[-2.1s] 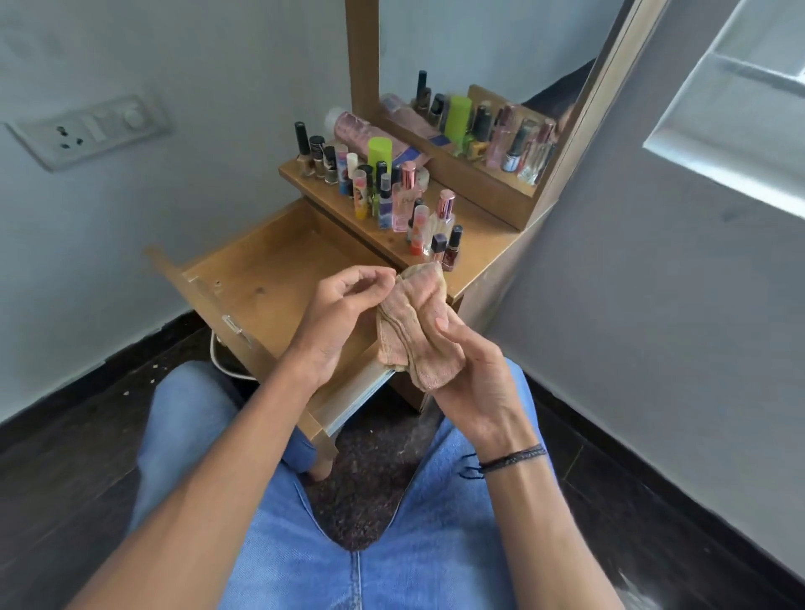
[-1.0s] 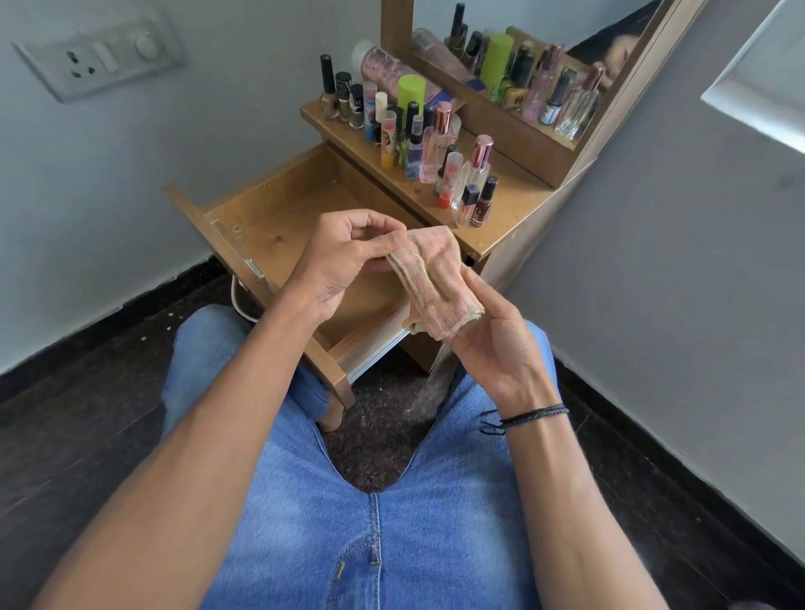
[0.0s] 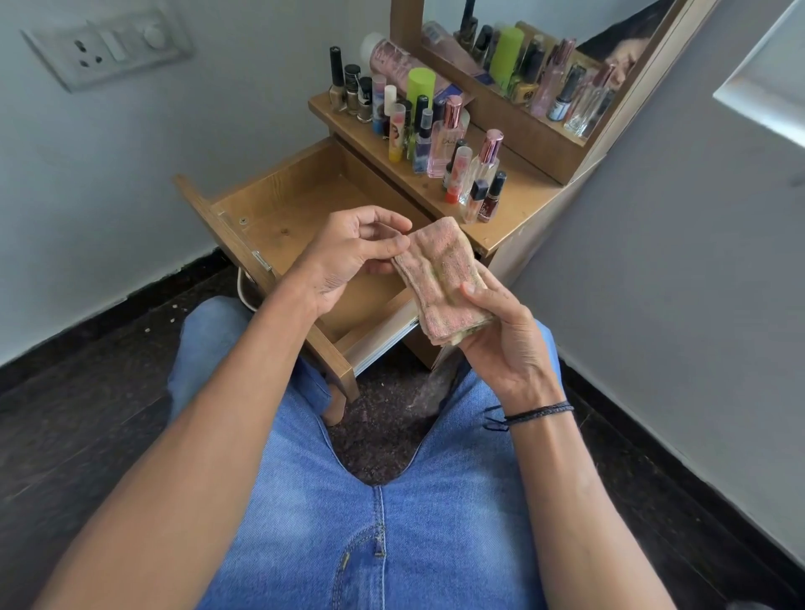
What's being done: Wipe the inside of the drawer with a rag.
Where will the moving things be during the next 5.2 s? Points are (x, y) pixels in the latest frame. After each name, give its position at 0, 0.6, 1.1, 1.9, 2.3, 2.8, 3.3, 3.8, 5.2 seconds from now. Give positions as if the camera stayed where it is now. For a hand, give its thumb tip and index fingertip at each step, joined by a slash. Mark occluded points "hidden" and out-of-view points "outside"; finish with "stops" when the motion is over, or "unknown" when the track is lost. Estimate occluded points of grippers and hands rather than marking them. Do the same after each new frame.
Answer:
striped beige rag: (441, 280) (438, 278) (433, 274) (423, 284) (432, 280) (435, 288) (419, 291) (412, 283) (442, 254)
left hand: (407, 246)/(408, 231) (409, 237)/(416, 244) (405, 233)/(409, 242) (395, 251)/(394, 252) (398, 250)/(404, 259) (392, 270)/(404, 264) (392, 237)/(397, 233) (401, 220)/(397, 211) (410, 263)/(412, 191)
right hand: (454, 290)/(437, 255) (468, 281)/(461, 257) (482, 267)/(472, 257) (457, 296)/(456, 253) (467, 285)/(462, 259) (472, 282)/(461, 272) (459, 293)/(447, 281) (433, 294)/(424, 295) (459, 276)/(454, 261)

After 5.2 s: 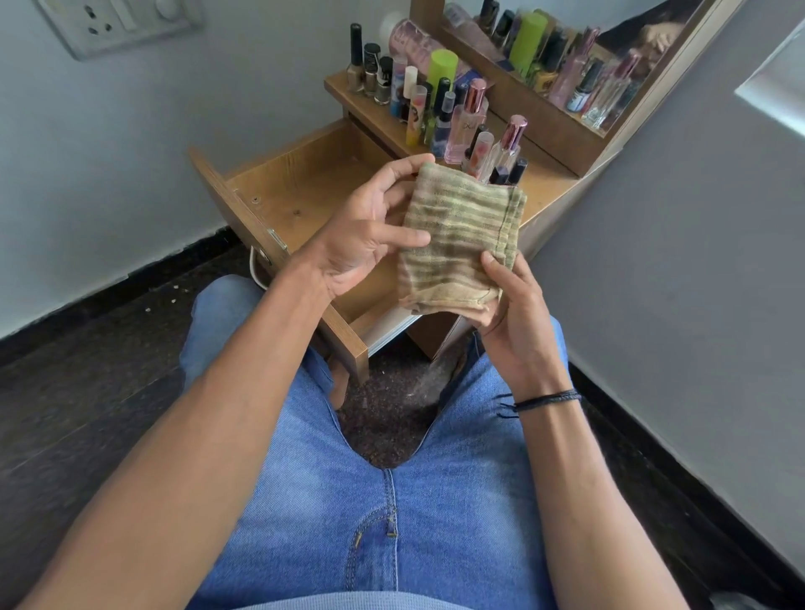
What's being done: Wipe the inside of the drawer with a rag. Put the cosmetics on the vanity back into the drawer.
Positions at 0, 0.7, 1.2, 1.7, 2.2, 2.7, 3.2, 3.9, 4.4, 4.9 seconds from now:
striped beige rag: (460, 240) (462, 261) (446, 262) (448, 267) (450, 279) (450, 280) (562, 256) (557, 147) (545, 158) (541, 163)
left hand: (429, 248)/(432, 175) (433, 262)/(440, 229) (409, 234)/(424, 215) (411, 237)/(432, 221) (427, 234)/(430, 218) (426, 243)/(429, 218) (429, 221)/(429, 222) (417, 230)/(421, 229) stops
right hand: (476, 263)/(470, 248) (481, 258)/(481, 245) (483, 277)/(478, 260) (493, 270)/(494, 252) (516, 263)/(487, 252) (485, 262)/(492, 254) (607, 241)/(621, 234) (595, 142)/(610, 144) (538, 161)/(548, 145) (567, 200)/(545, 168)

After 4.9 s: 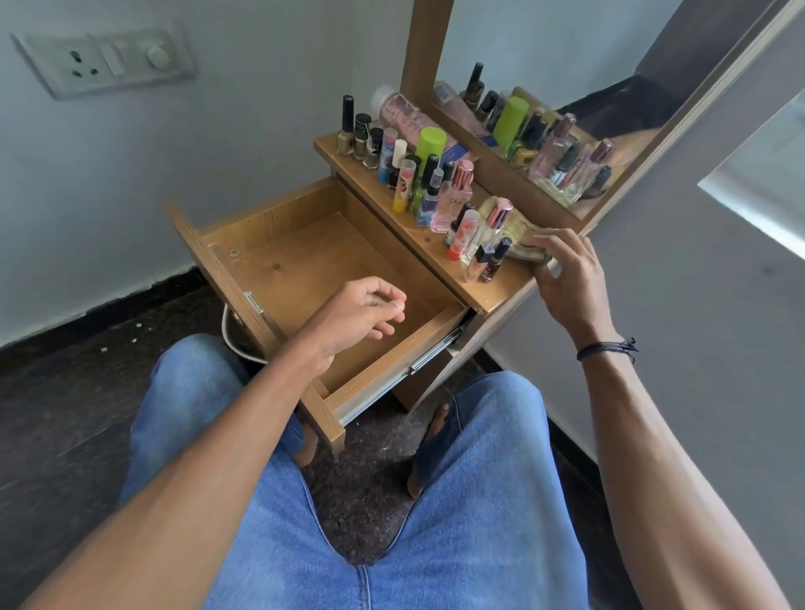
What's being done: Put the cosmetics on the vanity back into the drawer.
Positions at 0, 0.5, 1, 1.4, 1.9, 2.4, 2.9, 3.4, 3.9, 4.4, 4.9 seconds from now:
striped beige rag: (523, 239) (519, 243) (508, 227) (521, 238) stops
dark red nail polish: (496, 260) (496, 260) (496, 260) (496, 260) (496, 260) (496, 261) (480, 272) (419, 281) (396, 282) (381, 290) (381, 301)
peach nail polish with square black cap: (479, 263) (479, 263) (479, 263) (479, 263) (479, 263) (481, 262) (465, 271) (405, 275) (384, 274) (352, 265) (347, 267)
left hand: (400, 300)/(404, 299) (399, 299)/(404, 298) (401, 302)/(405, 300) (402, 306)/(407, 304) (405, 313)/(413, 302) (403, 314)/(415, 304) (425, 297)/(428, 283) (406, 286)/(405, 272) (380, 278)/(381, 266) (348, 262)/(350, 235) (346, 266)/(356, 240)
right hand: (548, 274)/(527, 243) (523, 233)/(510, 210) (511, 239)/(510, 213) (526, 258)/(531, 219) (465, 264)/(513, 239) (469, 267)/(506, 247) (457, 277)/(488, 258) (401, 294)/(421, 266) (386, 304)/(399, 274) (374, 301)/(383, 289) (373, 304)/(381, 291)

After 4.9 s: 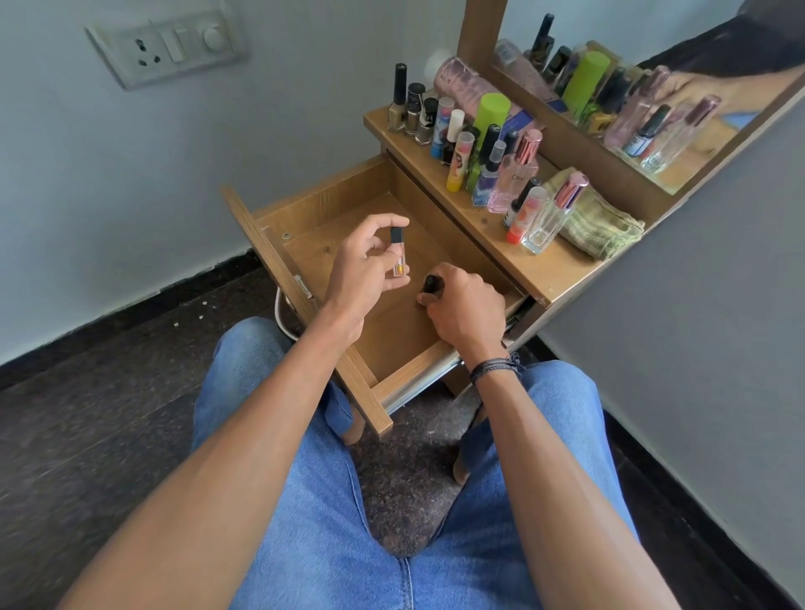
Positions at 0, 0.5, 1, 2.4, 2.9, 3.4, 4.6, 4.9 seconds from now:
peach nail polish with square black cap: (398, 252) (398, 273) (408, 316) (424, 341) (414, 320) (399, 339) (385, 340) (385, 340)
clear perfume bottle with pink cap: (555, 214) (555, 214) (555, 214) (556, 212) (557, 237) (432, 303) (409, 344) (410, 345)
left hand: (396, 251)/(407, 222) (398, 275)/(401, 251) (401, 318)/(407, 302) (395, 340)/(420, 315) (406, 324)/(414, 314) (390, 339)/(396, 329) (351, 293)/(387, 295) (355, 291)/(390, 293)
right hand: (423, 290)/(432, 276) (429, 296)/(430, 280) (432, 295)/(430, 283) (527, 231)/(563, 205) (538, 250)/(565, 240) (432, 317)/(433, 297) (409, 333)/(397, 346) (409, 334)/(408, 344)

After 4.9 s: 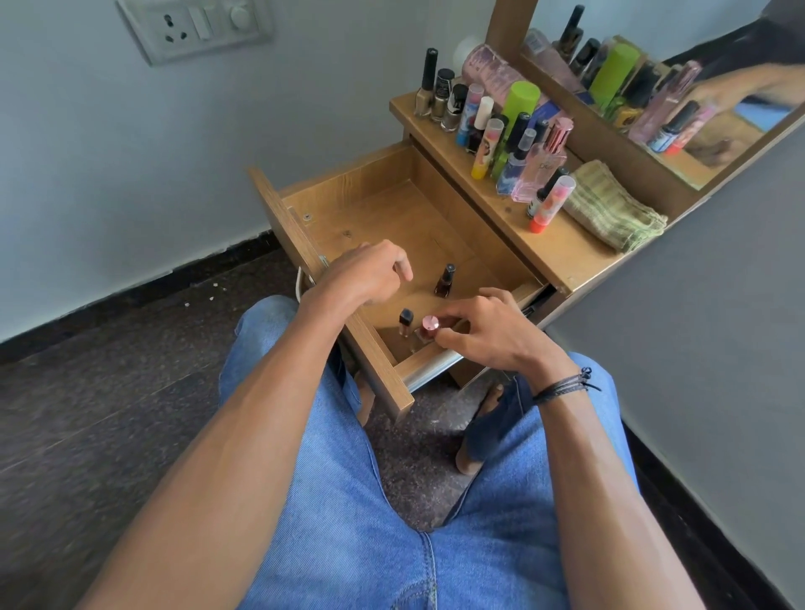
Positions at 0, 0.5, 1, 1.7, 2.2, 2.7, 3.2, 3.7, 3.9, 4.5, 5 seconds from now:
peach nail polish with square black cap: (405, 323) (405, 323) (405, 323) (407, 326) (392, 336) stops
clear perfume bottle with pink cap: (429, 330) (402, 343) stops
pink lip balm with red base: (552, 204) (552, 204) (552, 204) (555, 202) (556, 210) (547, 212) (451, 245) (428, 259) (421, 254) (358, 247) hidden
left hand: (377, 274)/(411, 278) (379, 282)/(412, 295) (401, 291)/(420, 300) (415, 290)/(419, 306) (395, 298)/(423, 310) (423, 309)/(418, 318) (409, 294)/(425, 303) (428, 278)/(436, 256) (428, 269)/(427, 256) (345, 254)/(355, 252) (347, 249)/(353, 241)
right hand: (430, 318)/(427, 328) (407, 338)/(403, 348) (481, 276)/(478, 278) (534, 211)/(554, 219) (539, 220)/(552, 228) (531, 222)/(546, 226) (443, 260)/(455, 252) (427, 282)/(434, 265) (422, 283)/(431, 260) (443, 276)/(444, 264) (542, 210)/(571, 192)

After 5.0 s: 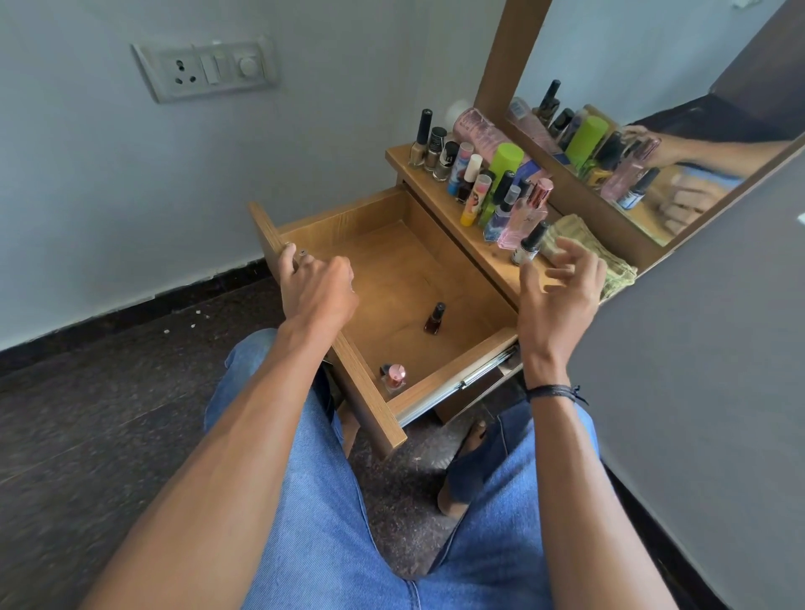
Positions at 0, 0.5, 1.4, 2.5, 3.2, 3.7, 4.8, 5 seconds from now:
dark red nail polish: (435, 318) (435, 318) (435, 318) (443, 318) (446, 314) (429, 309) (340, 255) (337, 259)
silver nail polish with black cap: (528, 245) (531, 244) (442, 282) (435, 259) stops
left hand: (341, 285)/(347, 278) (343, 292)/(349, 280) (440, 295)/(441, 269) (429, 262)/(426, 240) (454, 324)/(440, 311) (428, 309)/(432, 296) (326, 237)/(320, 236) (326, 237)/(319, 237)
right hand: (527, 258)/(552, 243) (514, 254)/(536, 248) (437, 302)/(448, 281) (435, 317)/(438, 306) (440, 314)/(447, 308) (444, 325)/(439, 317) stops

